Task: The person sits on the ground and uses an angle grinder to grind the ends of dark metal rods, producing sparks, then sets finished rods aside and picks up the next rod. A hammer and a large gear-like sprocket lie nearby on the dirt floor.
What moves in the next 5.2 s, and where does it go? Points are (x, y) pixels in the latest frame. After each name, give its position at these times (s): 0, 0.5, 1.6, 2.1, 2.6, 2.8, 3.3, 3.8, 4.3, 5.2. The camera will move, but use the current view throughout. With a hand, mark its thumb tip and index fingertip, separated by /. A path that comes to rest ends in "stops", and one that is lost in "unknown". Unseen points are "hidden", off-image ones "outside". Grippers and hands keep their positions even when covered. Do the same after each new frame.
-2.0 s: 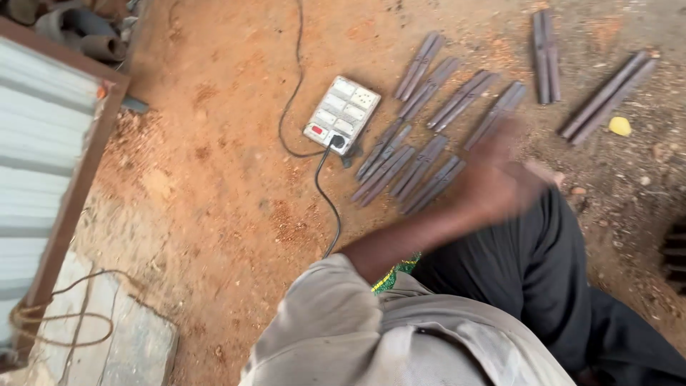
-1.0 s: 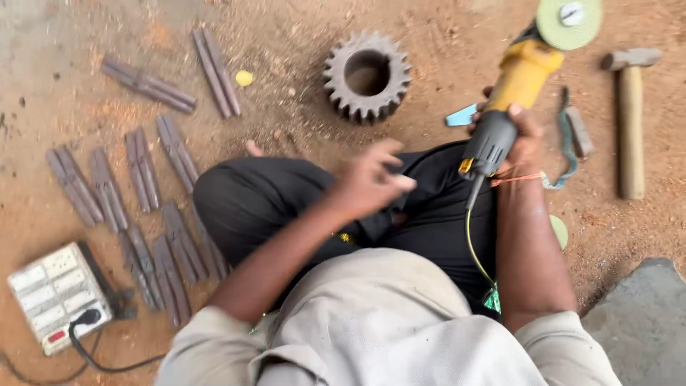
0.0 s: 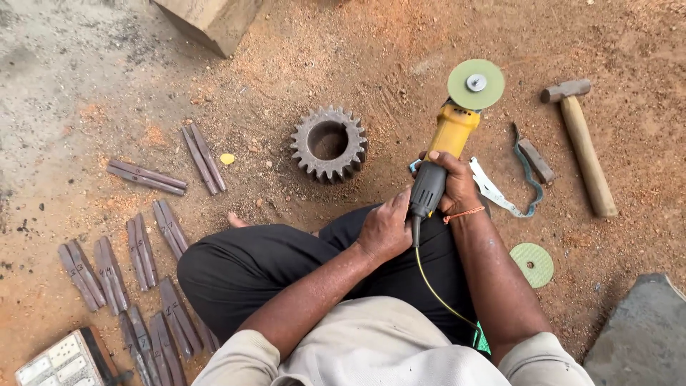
yellow angle grinder: (450, 137) (431, 137) (384, 140) (399, 138) (414, 135) (446, 131) (513, 172) (523, 180) (512, 169) (522, 180)
dark tapered metal rod: (199, 160) (199, 160) (199, 160) (199, 160) (199, 160) (199, 160) (199, 160) (199, 160) (229, 145) (238, 142)
left hand: (409, 219)/(406, 184) (438, 201)/(435, 188) (396, 194)/(405, 181) (404, 195)/(416, 182) (428, 199)/(442, 180) (457, 204)/(462, 194) (351, 184)/(345, 171) (250, 160)/(240, 156) (249, 155)/(236, 145) (260, 152)/(257, 152)
right hand: (436, 153)/(426, 152) (421, 155)/(421, 147) unknown

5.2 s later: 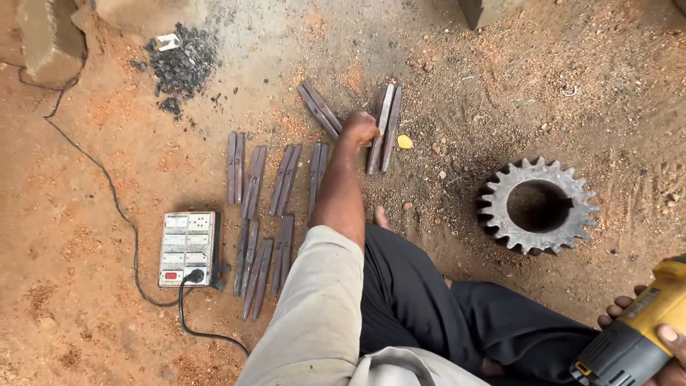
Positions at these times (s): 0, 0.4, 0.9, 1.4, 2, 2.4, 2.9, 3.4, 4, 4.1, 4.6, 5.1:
yellow angle grinder: (654, 322) (667, 326) (666, 315) (658, 269) (577, 239) (598, 254) (581, 248) (585, 245) (586, 243) (589, 245) (601, 296) (576, 257)
dark tapered metal rod: (381, 129) (431, 156) (528, 227) (491, 208) (503, 205) (497, 209) (492, 202) (494, 196) (493, 192) (493, 194) (495, 243) (484, 210)
left hand: (378, 133)/(376, 131) (426, 134)/(427, 128) (506, 203)/(504, 209) (479, 208)/(476, 199) (477, 208)/(470, 202) (495, 213)/(484, 206) (502, 211)/(482, 213) (504, 211)/(484, 213) (506, 208)/(486, 213) (507, 210)/(488, 214) (507, 257)/(485, 253) (494, 222)/(478, 220)
right hand: (664, 327)/(645, 300) (671, 345)/(638, 309) (657, 327)/(647, 291) (611, 287)/(672, 255) (555, 265)/(605, 236) (561, 273)/(614, 248) (558, 269)/(607, 243) (561, 268)/(613, 241) (560, 268)/(613, 241) (561, 269)/(615, 243) (567, 313)/(617, 294) (555, 280)/(603, 253)

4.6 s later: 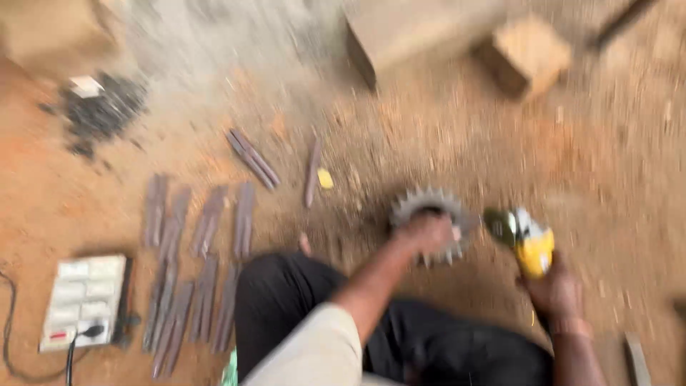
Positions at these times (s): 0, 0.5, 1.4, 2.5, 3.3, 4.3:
yellow angle grinder: (534, 253) (510, 224) (508, 225) (536, 240) (535, 236) (513, 233)
dark tapered metal rod: (456, 225) (435, 200) (436, 202) (441, 201) (419, 152) (433, 150)
left hand: (456, 236)/(437, 236) (440, 206)/(425, 207) (442, 206)/(428, 210) (439, 222)/(427, 203) (403, 142)/(399, 139) (431, 107)/(428, 120)
right hand: (513, 274)/(544, 248) (498, 247)/(528, 216) (495, 252)/(528, 220) (515, 257)/(544, 235) (510, 252)/(537, 231) (501, 254)/(531, 229)

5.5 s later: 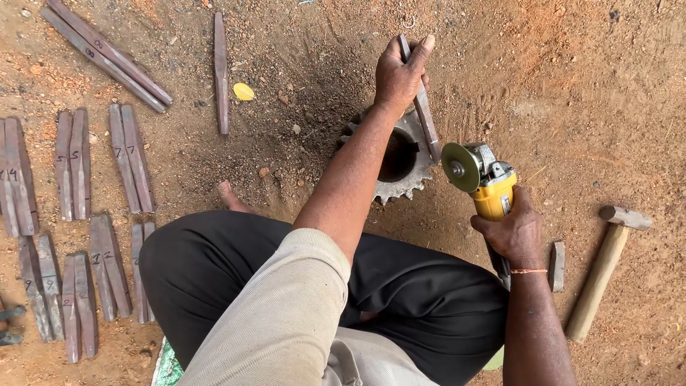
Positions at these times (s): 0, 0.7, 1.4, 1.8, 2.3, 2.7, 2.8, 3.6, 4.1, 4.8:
yellow angle grinder: (492, 196) (495, 197) (499, 195) (499, 193) (501, 188) (506, 187) (512, 188) (505, 188) (508, 181) (510, 191)
dark tapered metal rod: (420, 98) (423, 100) (425, 102) (427, 104) (429, 107) (429, 108) (432, 106) stops
left hand: (431, 42)/(422, 51) (434, 44)/(425, 52) (438, 46)/(427, 55) (438, 47)/(429, 57) (441, 49)/(431, 59) (441, 50)/(432, 60) (442, 47)/(432, 59) (440, 43)/(431, 53) (443, 47)/(434, 56) (444, 47)/(434, 58)
right hand: (474, 221)/(505, 193) (477, 223)/(513, 192) (481, 223)/(519, 188) (481, 223)/(524, 185) (484, 220)/(524, 182) (494, 221)/(529, 185) (500, 221)/(531, 187) (492, 222)/(529, 183) (498, 218)/(532, 179) (500, 228)/(534, 187)

